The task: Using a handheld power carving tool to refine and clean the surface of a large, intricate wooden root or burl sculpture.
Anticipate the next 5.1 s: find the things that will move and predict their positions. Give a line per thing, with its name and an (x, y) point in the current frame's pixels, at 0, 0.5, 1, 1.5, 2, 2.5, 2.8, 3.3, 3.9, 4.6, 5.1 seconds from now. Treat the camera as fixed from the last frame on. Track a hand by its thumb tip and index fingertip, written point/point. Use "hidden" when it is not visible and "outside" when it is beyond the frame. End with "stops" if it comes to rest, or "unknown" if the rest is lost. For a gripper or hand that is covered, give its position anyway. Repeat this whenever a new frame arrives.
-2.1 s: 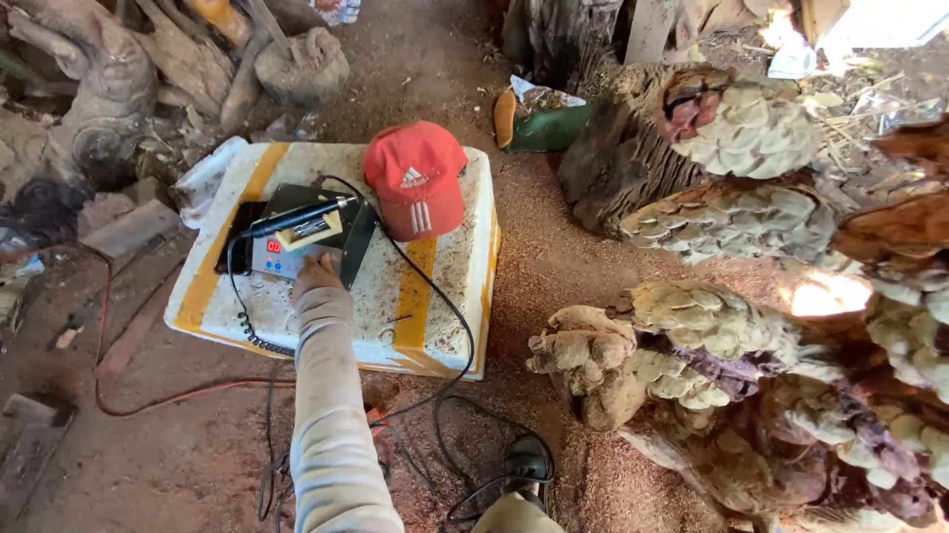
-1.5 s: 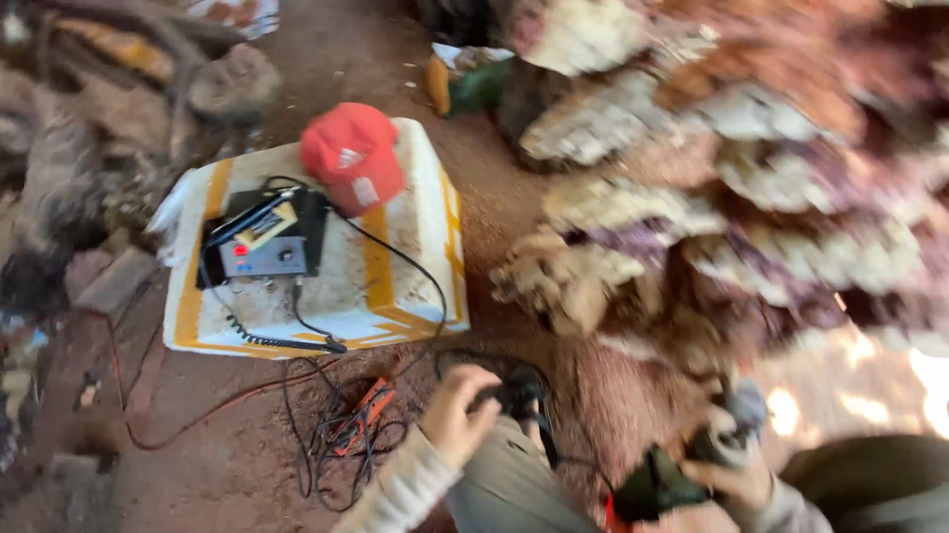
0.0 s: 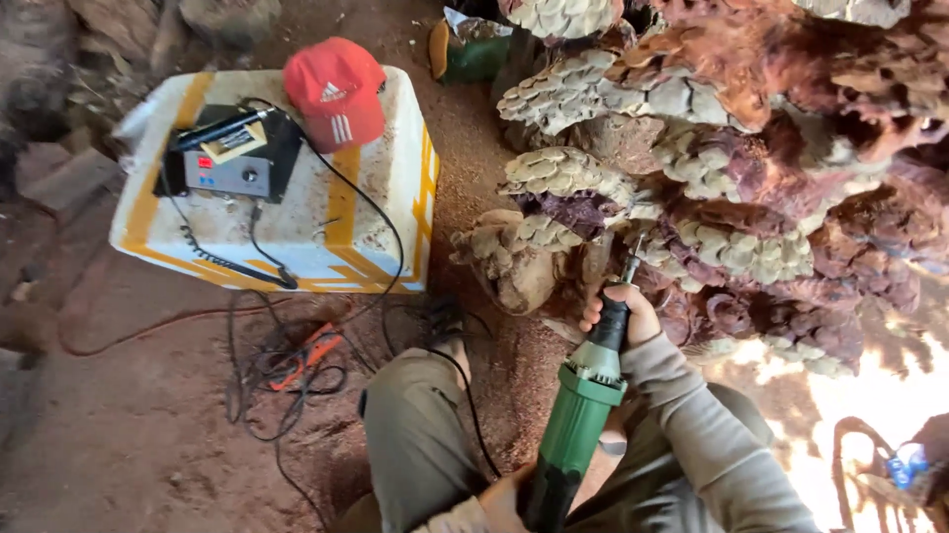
green electric die grinder: (584, 409) (598, 363) (597, 355) (594, 360) (587, 362) (584, 357) (582, 358) (577, 361) (576, 365) (589, 361) (584, 365)
left hand: (551, 532)/(558, 460) (585, 447)/(573, 385) (582, 437)/(573, 374) (576, 438)/(566, 376) (574, 440)/(571, 388) (563, 433)/(560, 379) (563, 434)/(558, 380) (563, 440)/(561, 389) (570, 444)/(568, 396) (570, 440)/(562, 380) (574, 443)/(572, 393)
right hand: (604, 292)/(601, 296) (626, 253)/(622, 261) (635, 244)/(632, 249) (630, 247)/(628, 250) (616, 250)/(615, 251) (619, 246)/(621, 251) (616, 247)/(618, 250) (608, 248)/(610, 254) (596, 251)/(598, 255) (623, 248)/(620, 250) (609, 252)/(612, 254)

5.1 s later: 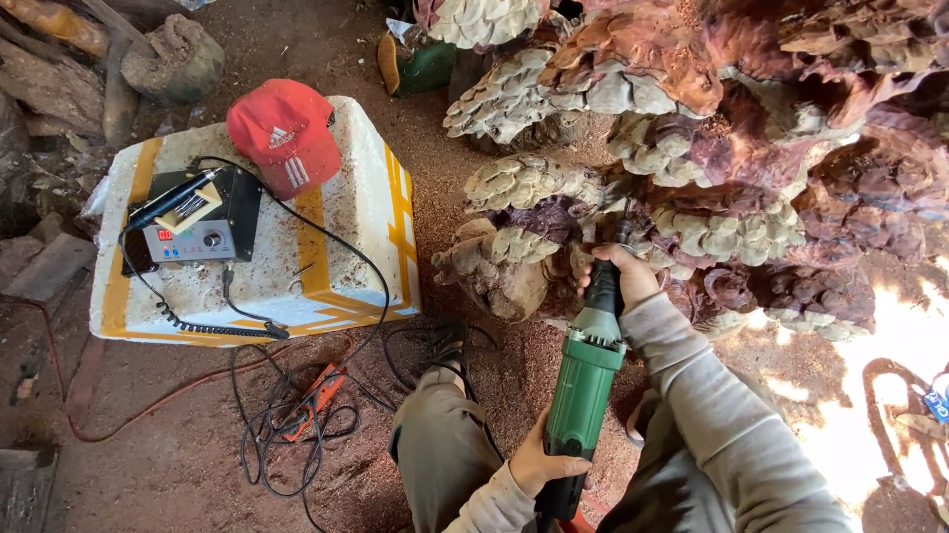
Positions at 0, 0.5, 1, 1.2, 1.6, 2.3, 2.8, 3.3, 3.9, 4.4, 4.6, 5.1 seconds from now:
green electric die grinder: (586, 376) (583, 382) (582, 382) (584, 379) (587, 384) (555, 382) (539, 366) (539, 363) (531, 374) stops
left hand: (588, 463)/(580, 405) (592, 467)/(580, 410) (594, 467)/(583, 410) (598, 465)/(584, 411) (605, 470)/(588, 411) (564, 482)/(542, 433) (561, 464)/(521, 413) (564, 461)/(522, 415) (553, 469)/(507, 416) (553, 463)/(503, 406) stops
right hand: (589, 253)/(593, 254) (580, 258)/(583, 262) (575, 255)/(578, 261) (575, 253)/(577, 259) (567, 254)/(575, 259) (559, 249)/(559, 258) (556, 230)/(545, 229) (555, 232)/(540, 226) (541, 235)/(534, 241) (552, 230)/(537, 222) stops

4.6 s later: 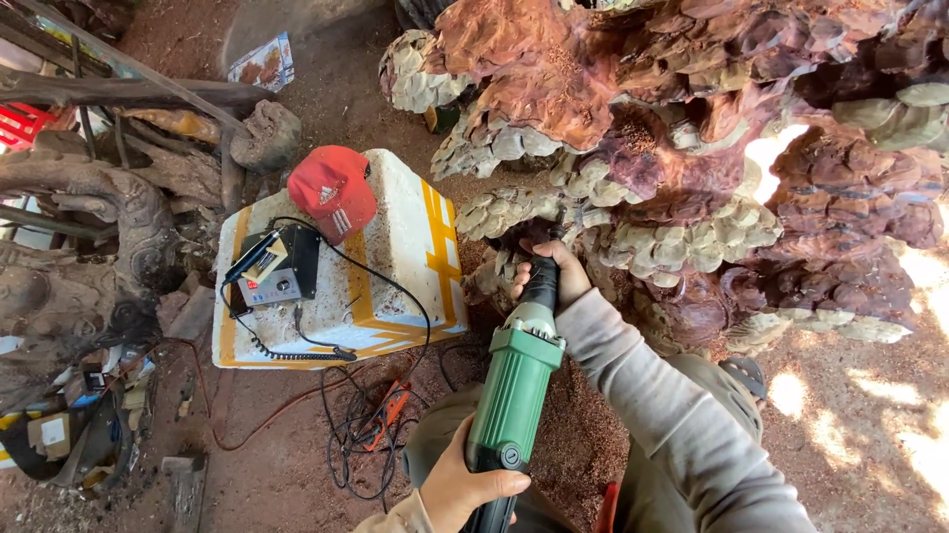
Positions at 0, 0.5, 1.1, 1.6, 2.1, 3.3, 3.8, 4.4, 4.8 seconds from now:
green electric die grinder: (519, 378) (516, 383) (510, 382) (514, 379) (511, 391) (524, 383) (581, 375) stops
left hand: (524, 472)/(499, 418) (524, 476)/(499, 420) (518, 475)/(489, 422) (523, 472)/(498, 420) (524, 482)/(494, 435) (536, 474)/(502, 416) (575, 452)/(576, 394) (575, 457)/(579, 393) (568, 454)/(572, 389)
right hand: (534, 251)/(524, 244) (529, 255)/(519, 246) (523, 254)/(518, 259) (527, 251)/(520, 248) (511, 260)/(510, 272) (527, 254)/(520, 250) (587, 250)/(589, 256) (584, 253)/(577, 240) (587, 253)/(579, 244)

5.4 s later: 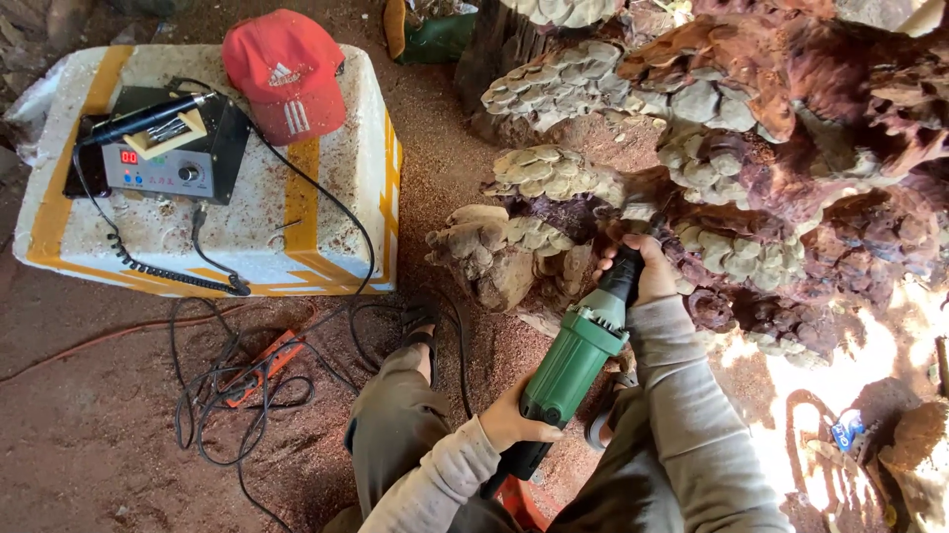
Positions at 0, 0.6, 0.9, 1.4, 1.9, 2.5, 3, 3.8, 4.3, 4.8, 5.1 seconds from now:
green electric die grinder: (578, 357) (574, 359) (573, 357) (565, 359) (583, 369) (594, 365) (588, 373) (572, 367) (589, 357) (592, 337) (589, 339)
left hand: (561, 433)/(554, 371) (557, 434)/(547, 375) (556, 432)/(547, 374) (555, 435)/(547, 377) (571, 445)/(556, 385) (583, 443)/(576, 386) (574, 451)/(567, 385) (555, 439)/(548, 380) (584, 437)/(567, 379) (576, 414)/(564, 354) (576, 420)/(571, 362)
right hand: (623, 239)/(619, 240) (619, 240)/(615, 241) (612, 240)/(611, 240) (596, 240)/(596, 245) (623, 248)/(622, 244) (631, 244)/(631, 242) (631, 252)/(625, 241) (613, 253)/(611, 253) (616, 233)/(611, 232) (634, 217)/(632, 225) (624, 221)/(622, 224)

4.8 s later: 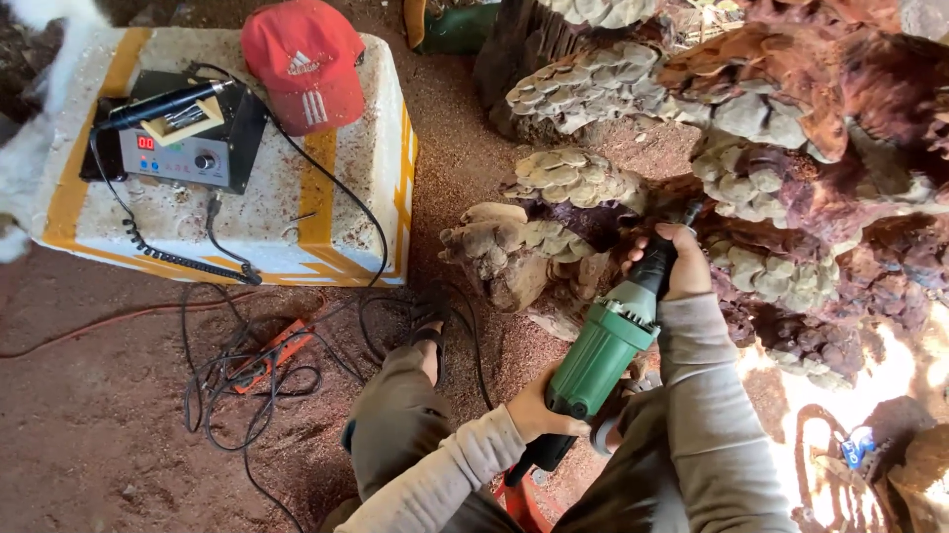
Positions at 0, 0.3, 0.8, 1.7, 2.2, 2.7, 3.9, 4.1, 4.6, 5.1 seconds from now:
green electric die grinder: (605, 348) (602, 350) (596, 352) (593, 352) (597, 364) (604, 371) (611, 387) (609, 392) (607, 395) (617, 385)
left hand: (586, 427)/(575, 363) (586, 433)/(581, 371) (579, 431)/(574, 373) (577, 434)/(570, 380) (602, 454)/(586, 400) (614, 460)/(592, 401) (633, 481)/(604, 425) (627, 484)/(587, 421) (625, 486)/(587, 422) (629, 480)/(610, 411)
right hand: (656, 228)/(653, 235) (645, 231)/(642, 233) (644, 231)/(641, 235) (637, 233)/(632, 234) (618, 236)/(615, 248) (624, 241)/(622, 248) (614, 252)/(614, 255) (607, 253)/(610, 259) (604, 253)/(608, 260) (626, 247)/(625, 247)

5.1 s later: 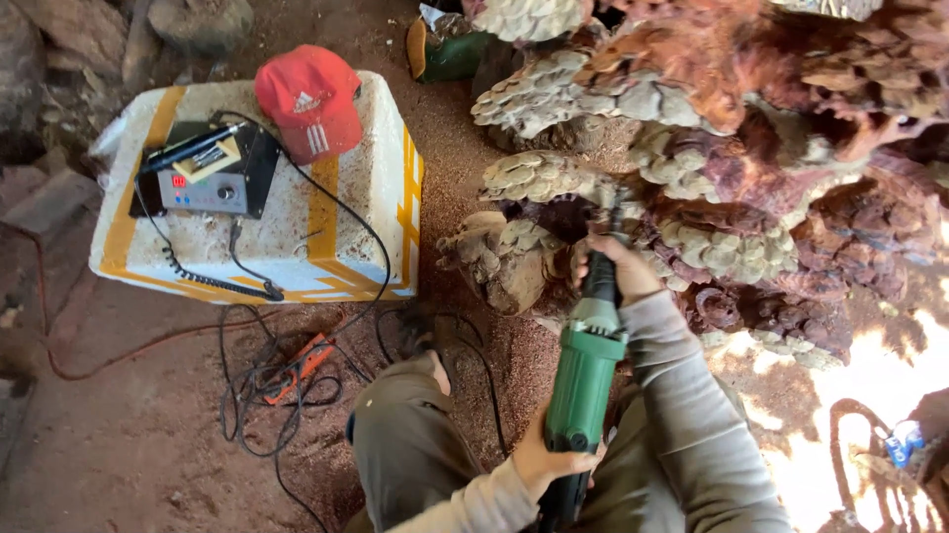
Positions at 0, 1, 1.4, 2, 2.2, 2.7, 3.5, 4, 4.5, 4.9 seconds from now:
green electric die grinder: (586, 373) (585, 338) (585, 336) (581, 342) (546, 342) (545, 342) (580, 341) (581, 338) (572, 336) (568, 341)
left hand: (597, 463)/(587, 401) (573, 426)/(569, 367) (571, 423)/(569, 362) (561, 416)/(563, 370) (532, 411)/(530, 373) (535, 405)/(533, 380) (573, 418)/(570, 361) (567, 427)/(567, 364) (557, 427)/(562, 367) (559, 418)/(560, 360)
right hand: (585, 242)/(588, 242) (615, 222)/(618, 228) (622, 216)/(626, 222) (615, 227)/(601, 228) (586, 228)/(579, 232) (574, 229)/(584, 234) (600, 238)/(599, 246) (598, 234)/(607, 244) (591, 238)/(603, 244) (579, 238)/(592, 247)

